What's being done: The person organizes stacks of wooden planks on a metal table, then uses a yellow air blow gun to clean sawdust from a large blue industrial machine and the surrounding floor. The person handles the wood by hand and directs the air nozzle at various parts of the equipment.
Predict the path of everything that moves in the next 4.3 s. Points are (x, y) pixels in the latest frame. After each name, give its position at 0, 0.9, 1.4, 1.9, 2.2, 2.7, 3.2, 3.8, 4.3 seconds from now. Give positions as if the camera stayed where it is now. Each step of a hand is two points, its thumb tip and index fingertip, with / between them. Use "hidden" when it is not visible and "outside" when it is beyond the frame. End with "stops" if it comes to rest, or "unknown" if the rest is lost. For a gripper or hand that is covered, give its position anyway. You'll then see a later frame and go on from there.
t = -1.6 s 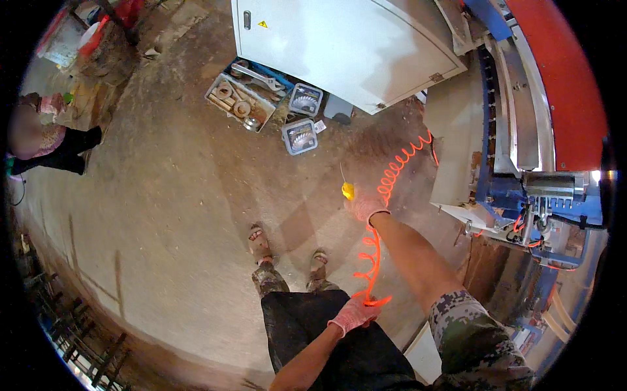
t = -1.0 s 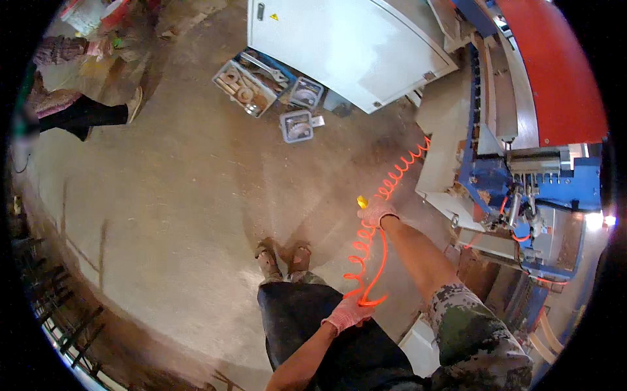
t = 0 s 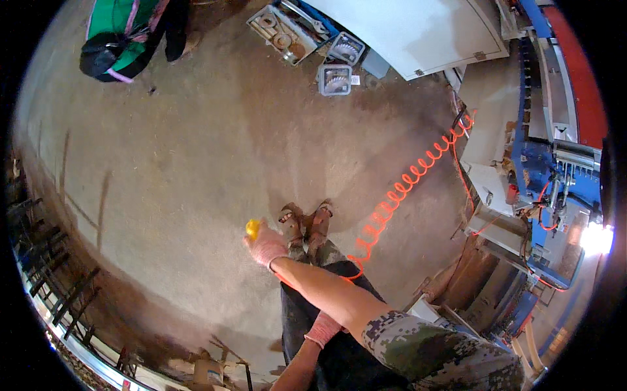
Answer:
yellow air blow gun: (253, 230) (405, 304) (423, 324) (451, 298) (458, 285) (457, 239) (457, 217) (419, 172) (423, 162)
orange coiled air hose: (384, 210) (407, 244) (438, 264) (454, 274) (455, 251) (440, 217) (435, 203) (441, 197) (437, 215)
left hand: (356, 313)/(356, 304) (363, 354)/(355, 340) (390, 347)/(393, 327) (418, 342)/(418, 326) (428, 320)/(427, 305) (426, 271)/(421, 271) (423, 261)/(421, 256) (433, 253)/(426, 245) (430, 253)/(424, 235)
right hand: (251, 237)/(268, 224) (402, 304)/(396, 304) (428, 319)/(422, 320) (455, 294)/(450, 296) (461, 280)/(456, 282) (458, 236)/(453, 238) (456, 212)/(452, 213) (418, 180)/(421, 173) (422, 170)/(426, 162)

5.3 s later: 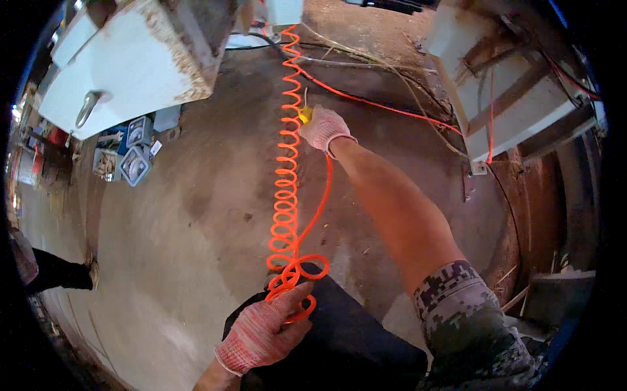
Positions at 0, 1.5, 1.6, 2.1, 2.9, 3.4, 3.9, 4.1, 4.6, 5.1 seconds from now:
yellow air blow gun: (306, 115) (479, 145) (480, 141) (466, 121) (383, 100) (362, 69) (351, 58) (349, 56) (443, 218) (496, 302)
orange coiled air hose: (286, 195) (453, 223) (447, 214) (420, 190) (382, 175) (370, 170) (383, 168) (379, 168) (404, 196) (452, 231)
left hand: (305, 324)/(306, 288) (438, 310)/(456, 293) (435, 308)/(451, 292) (417, 302)/(433, 288) (387, 306)/(406, 281) (390, 294)/(411, 266) (401, 290)/(420, 263) (398, 290)/(417, 263) (399, 315)/(414, 305) (455, 326)/(461, 327)
right hand: (304, 129)/(316, 118) (472, 139)/(468, 146) (470, 135)/(467, 143) (457, 118)/(455, 126) (368, 100)/(367, 108) (349, 73)/(347, 83) (333, 77)/(331, 77) (341, 78)/(340, 75) (439, 215)/(430, 219) (501, 294)/(494, 295)

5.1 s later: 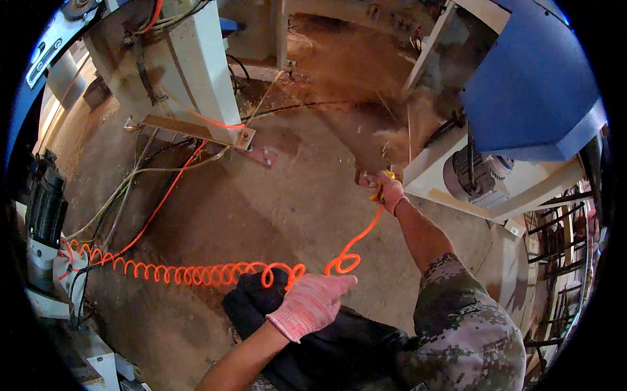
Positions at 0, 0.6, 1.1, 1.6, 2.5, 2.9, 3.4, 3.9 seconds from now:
yellow air blow gun: (386, 178) (311, 144) (262, 134) (314, 201) (365, 122) (437, 66) (406, 42) (422, 45)
orange coiled air hose: (225, 275) (192, 283) (122, 268) (90, 259) hidden outside outside outside
left hand: (335, 296)/(347, 283) (301, 296)/(310, 279) (179, 266)/(186, 257) (129, 299)/(137, 295) unknown
right hand: (380, 170)/(377, 178) (303, 141)/(304, 150) (251, 134)/(251, 142) (309, 190)/(306, 199) (360, 115)/(351, 125) (425, 59)/(423, 63) (404, 39)/(402, 44) (418, 43)/(418, 45)

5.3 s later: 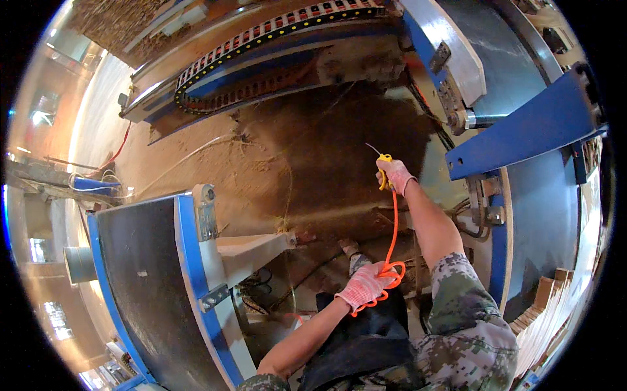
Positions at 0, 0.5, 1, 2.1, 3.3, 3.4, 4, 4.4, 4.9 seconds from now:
yellow air blow gun: (384, 161) (317, 177) (360, 172) (364, 240) (278, 228) (281, 230) (309, 211) outside (224, 317)
orange coiled air hose: (391, 274) (362, 287) (355, 272) (317, 312) (333, 295) (338, 296) (299, 346) (281, 376) (325, 349)
left hand: (391, 279)/(389, 270) (363, 291)/(361, 282) (356, 275)/(356, 268) (366, 305)/(367, 306) (338, 297)/(340, 291) (341, 300)/(342, 292) (353, 319)/(354, 313) (334, 341)/(338, 335) (328, 356)/(332, 346)
right hand: (377, 161)/(378, 168) (310, 182)/(313, 186) (351, 173)/(352, 179) (358, 238)/(358, 243) (274, 230)/(276, 233) (275, 233)/(278, 237) (303, 216)/(292, 214) outside/(231, 385) (230, 331)/(236, 319)

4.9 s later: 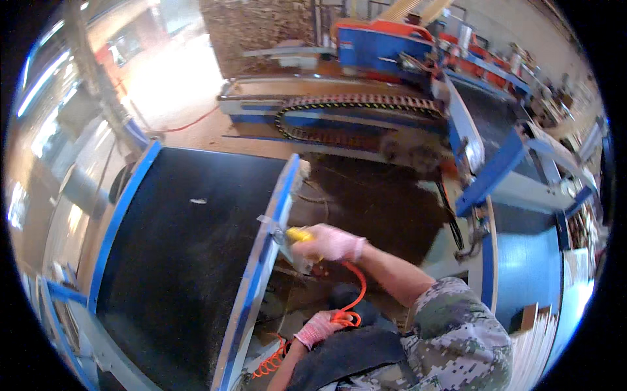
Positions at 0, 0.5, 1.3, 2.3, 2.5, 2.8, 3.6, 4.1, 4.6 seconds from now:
yellow air blow gun: (299, 236) (416, 257) (346, 184) (329, 188) (394, 122) (456, 105) (381, 87) (357, 80) (362, 83)
orange coiled air hose: (345, 318) (379, 301) (360, 233) (363, 243) (391, 209) (439, 167) (399, 158) (381, 149) (378, 146)
left hand: (346, 324)/(351, 318) (379, 305)/(374, 303) (363, 232)/(362, 235) (365, 244)/(368, 246) (394, 210)/(398, 211) (440, 166)/(441, 168) (404, 154)/(404, 157) (384, 147)/(385, 148) (381, 142)/(383, 145)
right hand: (300, 245)/(302, 246) (422, 243)/(416, 252) (343, 179)/(342, 187) (324, 185)/(325, 195) (390, 123)/(388, 128) (448, 105)/(446, 111) (374, 89)/(376, 93) (346, 83)/(347, 88) (355, 85)/(356, 89)

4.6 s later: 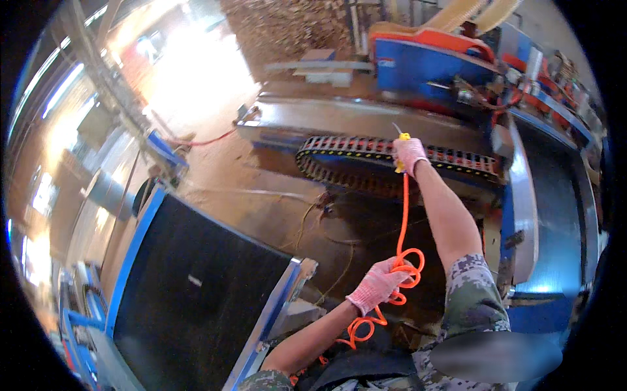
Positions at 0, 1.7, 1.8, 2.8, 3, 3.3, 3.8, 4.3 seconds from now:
yellow air blow gun: (404, 141) (319, 287) (328, 287) (323, 283) (345, 306) (349, 363) (300, 372) hidden
orange coiled air hose: (404, 274) (320, 362) (320, 362) (298, 379) outside outside outside outside
left hand: (410, 272)/(412, 271) (357, 352)/(357, 351) (358, 350)/(358, 350) (350, 358)/(348, 355) (336, 381)/(332, 379) outside outside outside
right hand: (394, 143)/(395, 149) (312, 290)/(315, 294) (322, 289)/(325, 291) (315, 285)/(317, 289) (338, 305)/(342, 309) (337, 354)/(340, 358) (295, 369)/(298, 371) outside

